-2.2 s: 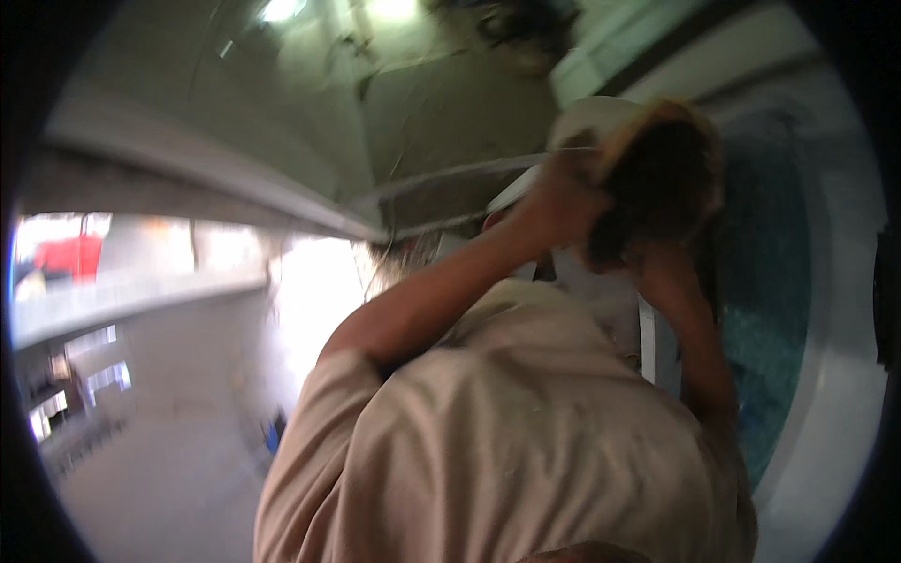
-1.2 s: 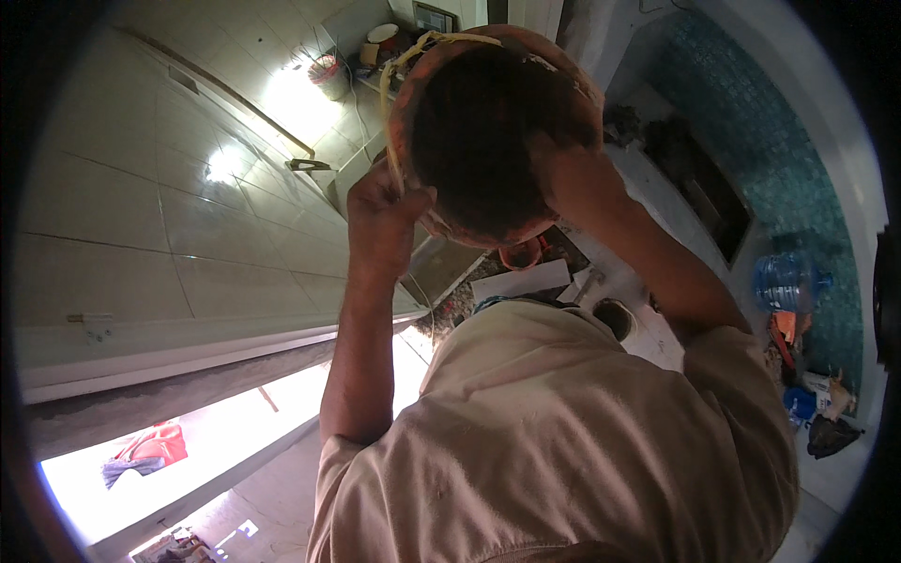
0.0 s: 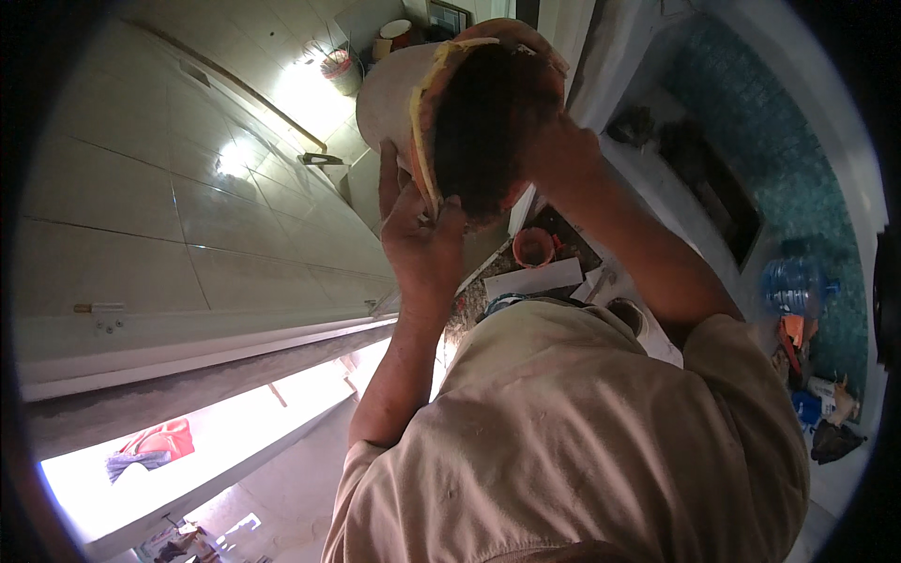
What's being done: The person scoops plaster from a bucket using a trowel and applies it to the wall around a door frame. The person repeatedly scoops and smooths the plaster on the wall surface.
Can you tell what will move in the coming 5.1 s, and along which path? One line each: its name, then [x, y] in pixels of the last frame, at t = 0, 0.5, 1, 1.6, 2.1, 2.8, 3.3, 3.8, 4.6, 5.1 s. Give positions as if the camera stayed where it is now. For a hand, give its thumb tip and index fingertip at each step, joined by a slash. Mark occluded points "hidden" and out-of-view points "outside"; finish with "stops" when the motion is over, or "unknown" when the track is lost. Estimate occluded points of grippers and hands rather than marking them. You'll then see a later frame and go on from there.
orange plaster-stained bucket with yellow handle: [472, 124] [501, 149] [476, 154] [390, 222] [403, 236] [409, 231] [414, 223] [409, 222] [415, 209] [414, 207]
trowel with yellow handle: hidden hidden [470, 194] outside hidden hidden hidden hidden hidden hidden
left hand: [453, 200]/[446, 168] [445, 217]/[455, 178] [418, 204]/[417, 188] [354, 279]/[350, 265] [363, 307]/[358, 292] [367, 302]/[362, 288] [371, 293]/[367, 281] [374, 291]/[368, 282] [384, 281]/[376, 267] [385, 279]/[375, 266]
right hand: [529, 153]/[534, 137] [516, 189]/[525, 190] [513, 204]/[519, 226] unknown

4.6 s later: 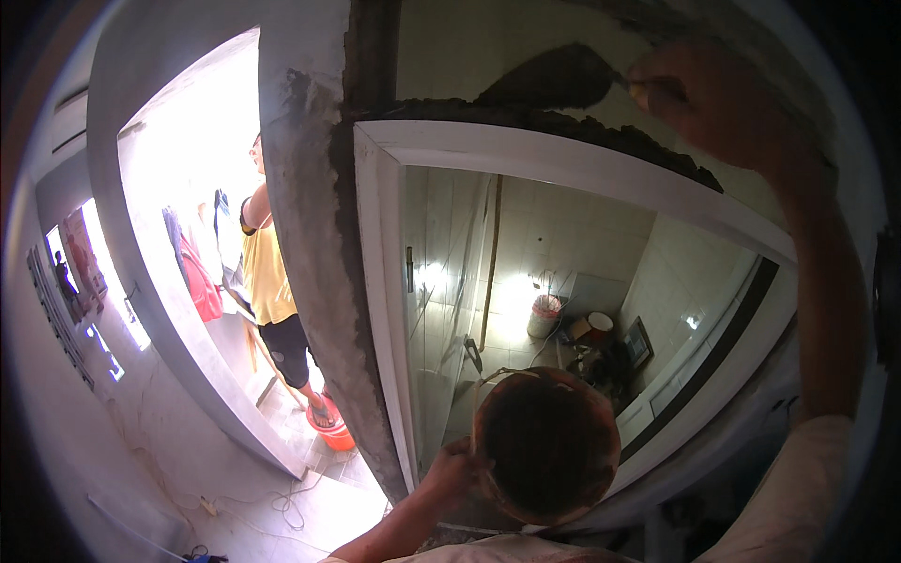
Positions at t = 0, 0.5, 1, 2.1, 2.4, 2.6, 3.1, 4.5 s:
orange plaster-stained bucket with yellow handle: [545, 445] [549, 443] [547, 444] [552, 447] [555, 448] [558, 448] [559, 448] [551, 408]
trowel with yellow handle: [556, 79] [496, 79] [645, 118] [690, 107] [624, 95] [562, 64] [521, 52] hidden
left hand: [490, 459]/[491, 449] [496, 458]/[495, 448] [491, 455]/[493, 448] [491, 453]/[492, 446] [492, 460]/[492, 450] [499, 458]/[498, 448] [499, 458]/[502, 450] [480, 417]/[484, 391]
right hand: [653, 91]/[647, 73] [602, 43]/[653, 51] [725, 109]/[747, 127] [759, 154]/[755, 135] [709, 129]/[702, 111] [657, 101]/[653, 80] [621, 83]/[615, 62] [751, 379]/[741, 373]

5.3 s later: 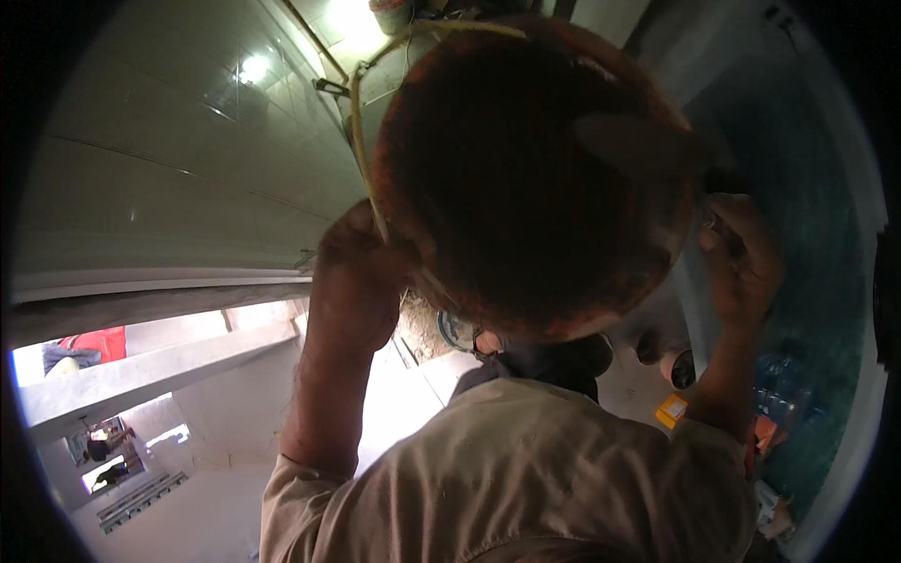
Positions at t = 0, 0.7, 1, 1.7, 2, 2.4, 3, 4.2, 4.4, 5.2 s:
orange plaster-stained bucket with yellow handle: [532, 176] [383, 432] [395, 453] [403, 425] [402, 475] [412, 443] [458, 361] [415, 395] [425, 385] [429, 384]
trowel with yellow handle: [645, 146] [600, 223] [561, 284] hidden hidden hidden [529, 166] [527, 295] [489, 261] [472, 253]
left hand: [411, 258]/[418, 220] [375, 487]/[371, 481] [396, 489]/[391, 487] [414, 460]/[407, 452] [419, 470]/[412, 462] [427, 463]/[419, 454] [445, 412]/[442, 407] [423, 424]/[422, 423] [434, 414]/[431, 415] [441, 406]/[440, 406]
right hand: [706, 234]/[710, 208] [601, 277]/[596, 266] [565, 307]/[561, 298] unknown

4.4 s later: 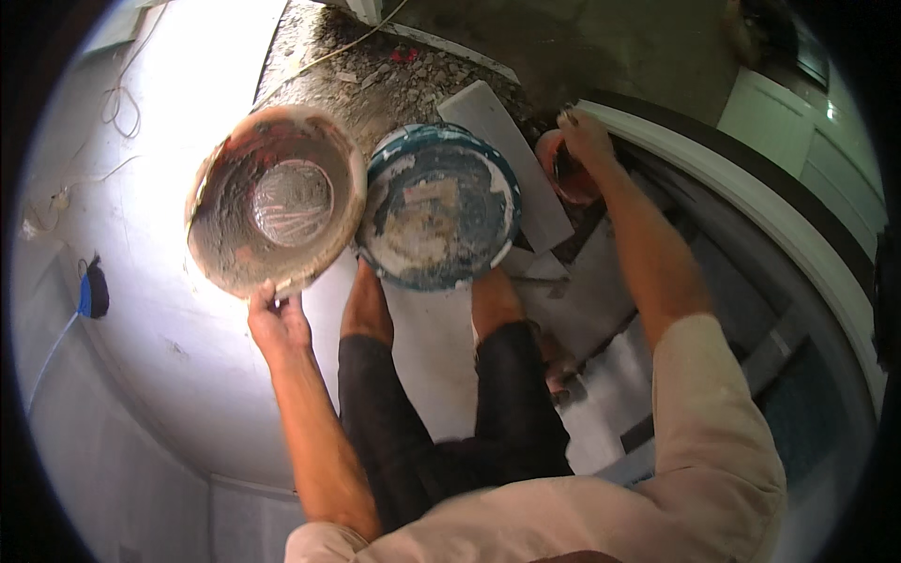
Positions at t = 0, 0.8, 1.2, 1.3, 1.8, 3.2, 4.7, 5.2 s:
orange plaster-stained bucket with yellow handle: [277, 201] [284, 188] [291, 184] [291, 183] [294, 179] [295, 167] [274, 236] [301, 265]
trowel with yellow handle: [566, 93] [520, 49] [500, 46] [499, 46] [482, 28] hidden [248, 244] [358, 343]
left hand: [267, 286]/[259, 272] [284, 255]/[280, 247] [284, 250]/[282, 242] [284, 250]/[282, 242] [286, 245]/[285, 238] [299, 232]/[293, 225] [257, 321]/[254, 285] [254, 349]/[256, 318]
right hand: [562, 116]/[566, 115] [515, 56]/[522, 54] [506, 54]/[512, 55] [503, 55]/[510, 55] [488, 40]/[493, 34] [358, 126]/[354, 120] [314, 317]/[325, 287] [411, 409]/[430, 378]

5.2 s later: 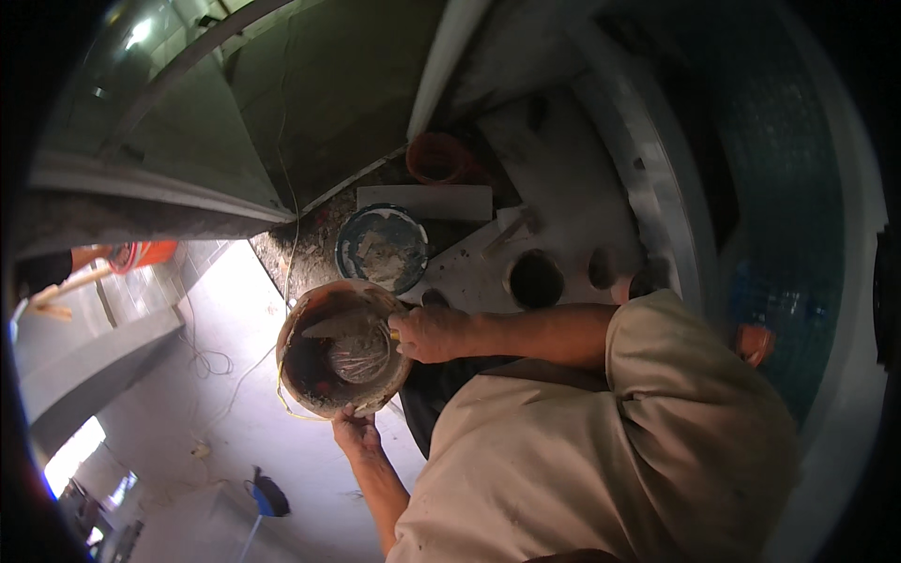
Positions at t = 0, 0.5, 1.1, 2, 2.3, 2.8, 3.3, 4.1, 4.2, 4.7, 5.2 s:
orange plaster-stained bucket with yellow handle: [345, 349] [326, 369] [307, 400] [291, 328] [280, 401] [306, 383] [393, 340] [422, 281] [425, 287] [433, 291] [433, 291]
trowel with yellow handle: [346, 327] [456, 242] [491, 236] [417, 223] [524, 287] [528, 312] [541, 280] [506, 284] stops
dark plaster-filled bucket with pale handle: [535, 280] [535, 280] [535, 280] [535, 280] [535, 280] [535, 280] [535, 280] [535, 280] [535, 280] [505, 263] [507, 264]
left hand: [350, 408]/[345, 394] [315, 409]/[317, 400] [309, 425]/[312, 418] [286, 370]/[285, 362] [278, 421]/[281, 419] [292, 416]/[294, 414] [366, 380]/[366, 379] [420, 312]/[420, 311] [414, 314]/[417, 317] [478, 293]/[471, 293] [480, 291]/[478, 294]
right hand: [405, 349]/[403, 328] [470, 274]/[476, 267] [485, 260]/[489, 267] [438, 256]/[443, 239] [522, 305]/[524, 311] [527, 329]/[531, 332] [545, 305]/[546, 303] [523, 293]/[527, 297] [518, 290]/[522, 298] [503, 290]/[511, 298] [518, 283]/[519, 292]

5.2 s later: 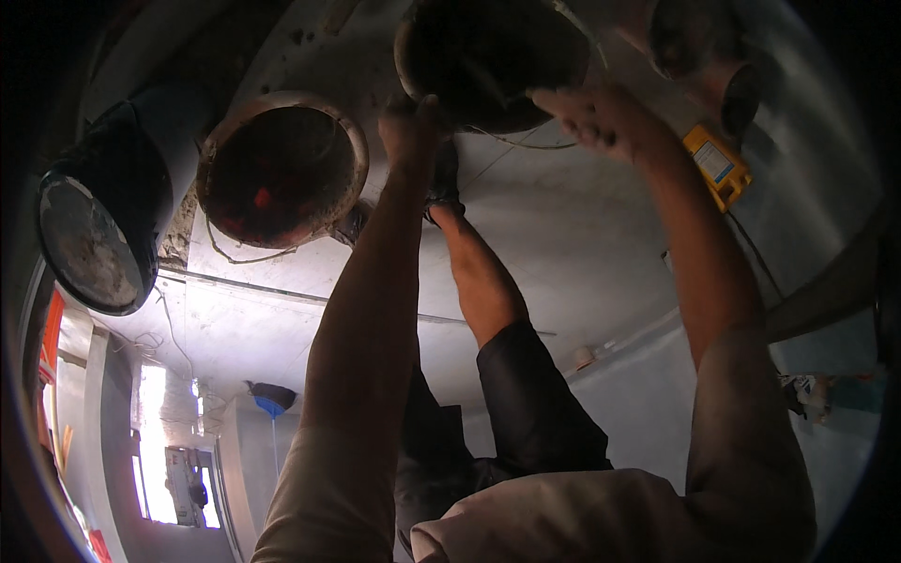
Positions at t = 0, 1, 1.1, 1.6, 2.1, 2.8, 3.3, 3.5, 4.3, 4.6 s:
trowel with yellow handle: [493, 84] [510, 106] [510, 83] [528, 68] [522, 59] [517, 41] [510, 53] [494, 56] [482, 68] [471, 56]
dark plaster-filled bucket with pale handle: [491, 59] [481, 62] [495, 60] [483, 55] [490, 54] [484, 48] [486, 57] [501, 56] [503, 50] [482, 43]
left hand: [430, 102]/[430, 106] [412, 88]/[428, 101] [421, 85]/[431, 97] [428, 96]/[439, 96] [432, 90]/[420, 74] [429, 85]/[421, 76] [426, 91]/[421, 73] [438, 93]/[432, 76] [437, 81]/[436, 70] [407, 176]/[406, 160]
right hand: [553, 89]/[556, 113] [552, 111]/[577, 127] [540, 109]/[556, 111] [573, 104]/[572, 91] [560, 107]/[557, 97] [559, 100]/[553, 70] [527, 89]/[531, 82] [507, 90]/[507, 82] [514, 104]/[523, 111] [534, 132]/[525, 116]

